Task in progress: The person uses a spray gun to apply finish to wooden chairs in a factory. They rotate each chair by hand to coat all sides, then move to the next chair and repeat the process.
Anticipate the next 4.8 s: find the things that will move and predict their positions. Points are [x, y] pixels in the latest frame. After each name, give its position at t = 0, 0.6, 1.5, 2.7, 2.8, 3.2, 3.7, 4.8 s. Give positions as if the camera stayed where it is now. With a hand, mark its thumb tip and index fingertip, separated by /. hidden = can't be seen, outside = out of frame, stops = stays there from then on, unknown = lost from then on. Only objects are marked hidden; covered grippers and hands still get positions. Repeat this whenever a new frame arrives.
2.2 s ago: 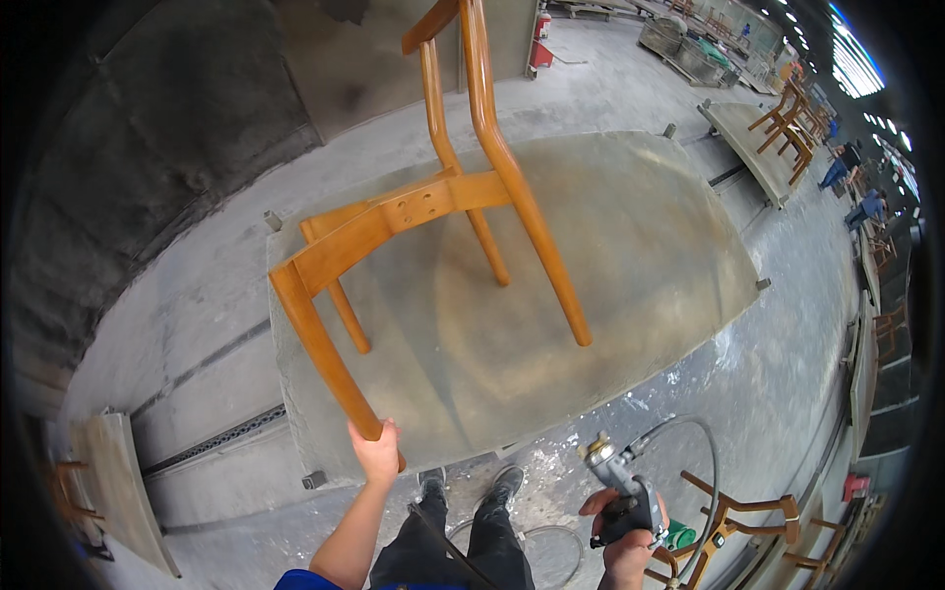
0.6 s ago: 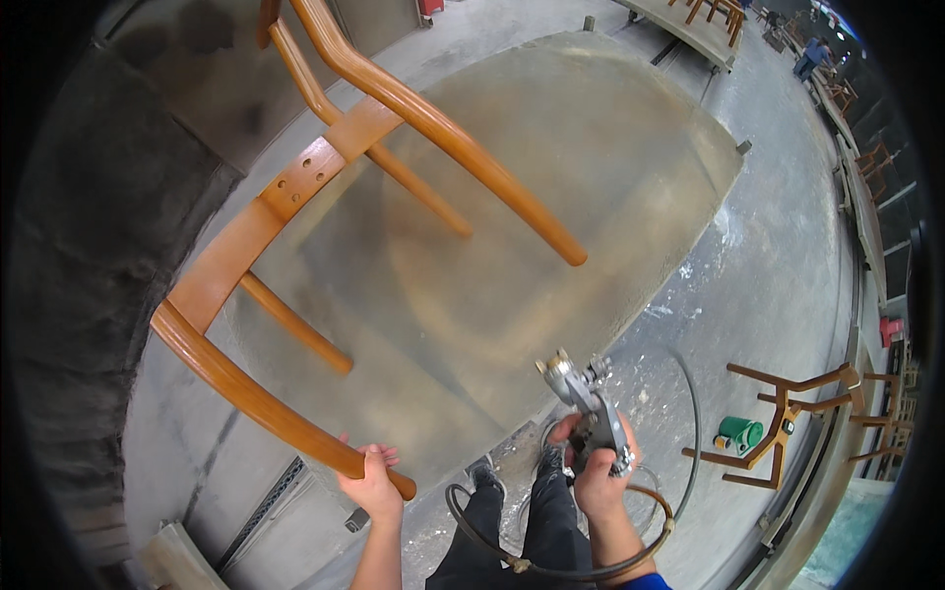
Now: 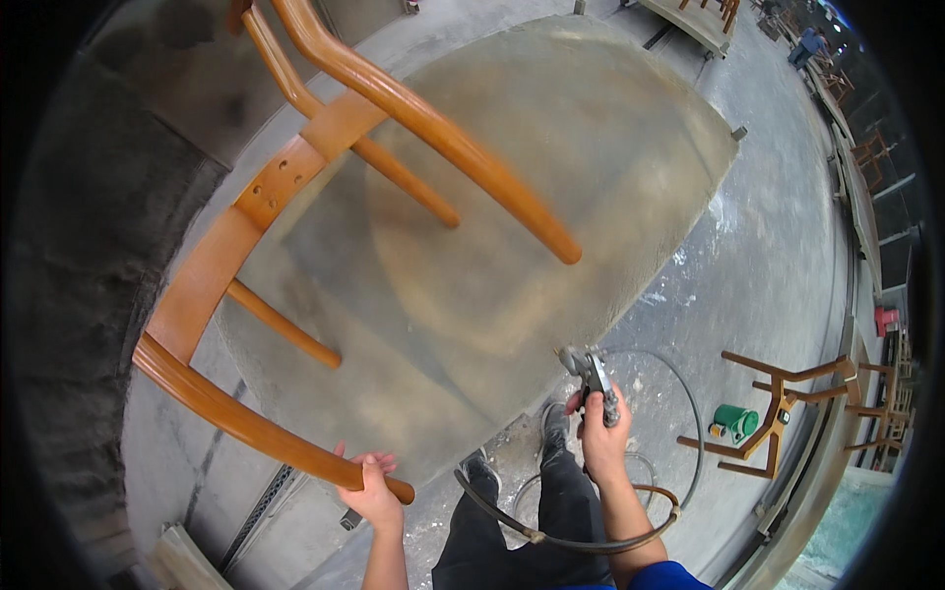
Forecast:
wooden chair frame: [279, 181] [313, 150] [297, 158] [309, 250] [335, 231] [421, 161] [421, 161] [386, 154]
metal spray gun with hose: [595, 382] [665, 189] [573, 377] [593, 453] [636, 457] [688, 479] [741, 488] hidden
left hand: [367, 457]/[339, 445] [357, 473]/[337, 468] [371, 468]/[357, 460] [418, 469]/[407, 466] [430, 449]/[420, 449] [427, 435]/[424, 433] [443, 558]/[443, 558] [408, 252]/[420, 289]
right hand: [590, 390]/[587, 374] [687, 183]/[644, 201] [596, 364]/[564, 394] [600, 460]/[582, 445] [643, 464]/[622, 453] [710, 479]/[673, 478] [771, 495]/[720, 480] unknown

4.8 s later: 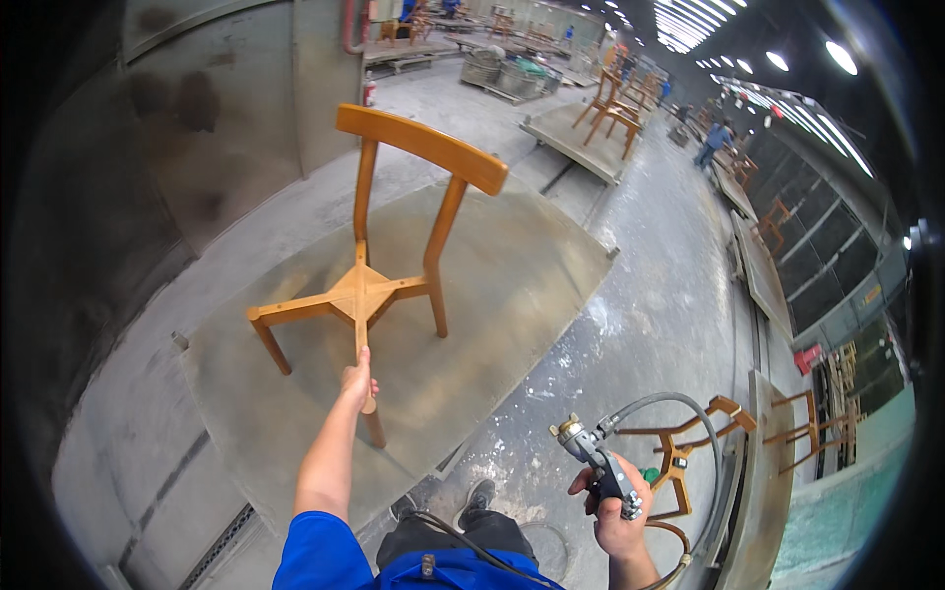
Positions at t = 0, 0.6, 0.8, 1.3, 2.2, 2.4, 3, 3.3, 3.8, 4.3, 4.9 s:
wooden chair frame: [362, 294] [320, 375] [342, 345] [357, 341] [364, 352] [351, 355] [349, 354] [349, 353] [349, 352] [336, 338] [345, 342]
metal spray gun with hose: [602, 466] [539, 427] [519, 442] [564, 454] [640, 373] [639, 372] [618, 365] [616, 342] [579, 376] [430, 472] [481, 454]
left hand: [365, 346]/[368, 371] [365, 423]/[384, 442] [415, 377]/[416, 390] [367, 411]/[328, 411] [374, 430]/[338, 431] [353, 435]/[318, 437] [346, 432]/[311, 431] [346, 433]/[311, 433] [349, 434]/[314, 435] [342, 405]/[324, 415] [351, 413]/[337, 425]
right hand: [605, 506]/[598, 448] [546, 478]/[531, 411] [522, 483]/[510, 425] [582, 519]/[562, 423] [663, 419]/[630, 352] [660, 415]/[627, 355] [630, 406]/[606, 356] [631, 383]/[606, 332] [608, 421]/[564, 359] [444, 534]/[418, 449] [481, 521]/[480, 427]

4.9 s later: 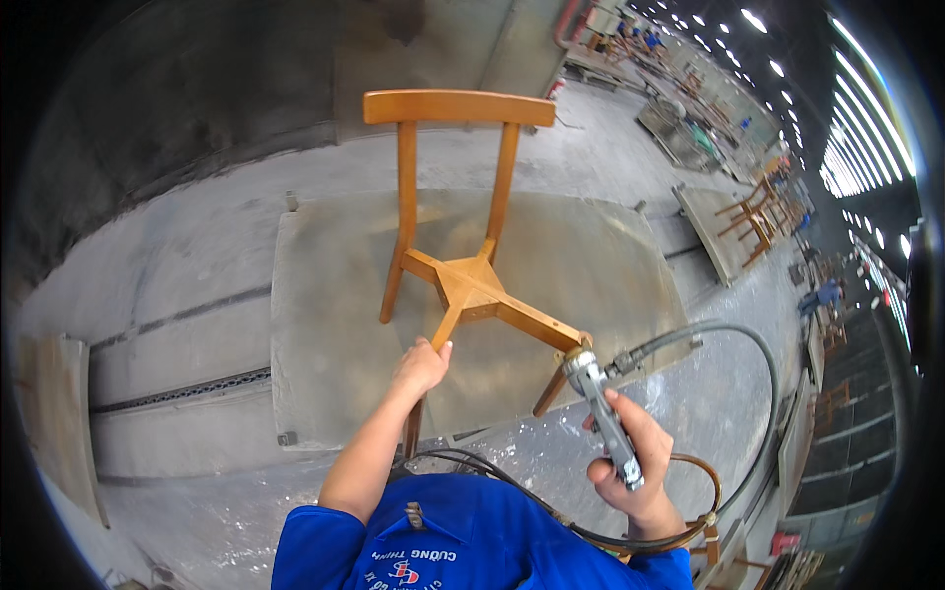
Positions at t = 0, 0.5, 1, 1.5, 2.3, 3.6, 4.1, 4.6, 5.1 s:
wooden chair frame: [470, 283] [459, 250] [460, 248] [466, 259] [472, 252] [453, 234] [452, 231] [460, 227] [463, 228]
metal spray gun with hose: [602, 413] [691, 469] [685, 513] [738, 407] [703, 474] [556, 456] [567, 461] [569, 451] [542, 390]
left hand: [448, 343]/[422, 347] [433, 277]/[403, 296] [406, 275]/[384, 287] [398, 299]/[362, 290] [396, 278]/[351, 257] [414, 393]/[397, 375] [414, 391]/[396, 372] [422, 386]/[407, 367] [430, 389]/[414, 372]
right hand: [572, 467]/[609, 393] [696, 501]/[686, 451] [709, 507]/[677, 510] [758, 404]/[724, 410] [721, 477]/[691, 480] [565, 476]/[545, 456] [573, 489]/[553, 460] [574, 475]/[561, 446] [552, 402]/[531, 396]

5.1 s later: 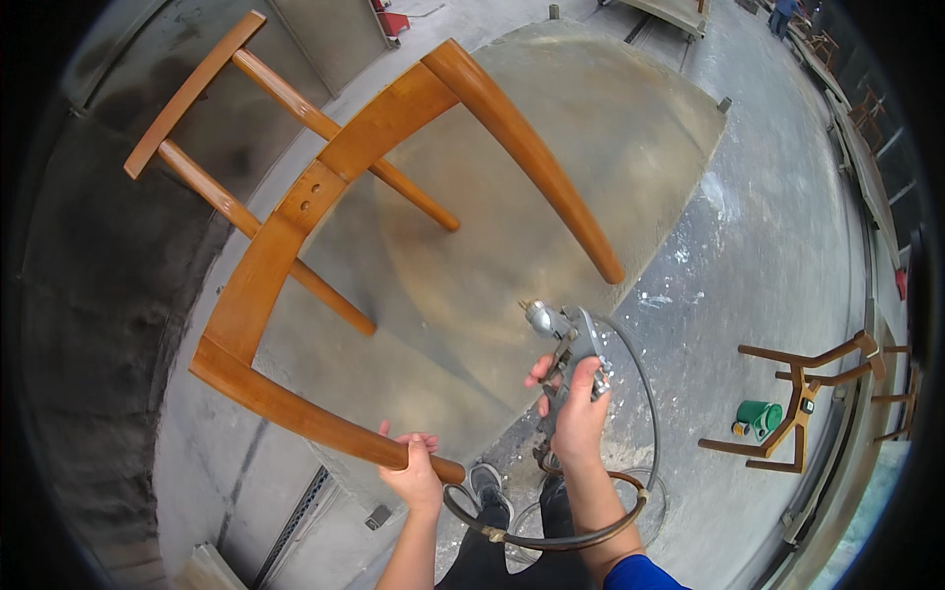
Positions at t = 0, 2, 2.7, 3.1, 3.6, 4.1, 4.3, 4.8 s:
wooden chair frame: [312, 196] [323, 120] [294, 154] [300, 151] [302, 146] [320, 137] [333, 129] [357, 87]
metal spray gun with hose: [570, 348] [659, 284] [261, 343] [332, 404] [357, 413] [292, 390] [233, 367] [671, 486]
left hand: [415, 436]/[386, 422] [408, 382]/[382, 378] [449, 314]/[429, 303] [456, 308]/[440, 304] [458, 301]/[446, 296] [488, 301]/[468, 294] [518, 322]/[497, 312] [519, 308]/[501, 310]
right hand: [598, 365]/[559, 365] [681, 289]/[657, 284] [272, 373]/[257, 322] [343, 425]/[327, 385] [372, 435]/[353, 392] [341, 420]/[271, 368] [283, 402]/[206, 340] [632, 529]/[687, 461]

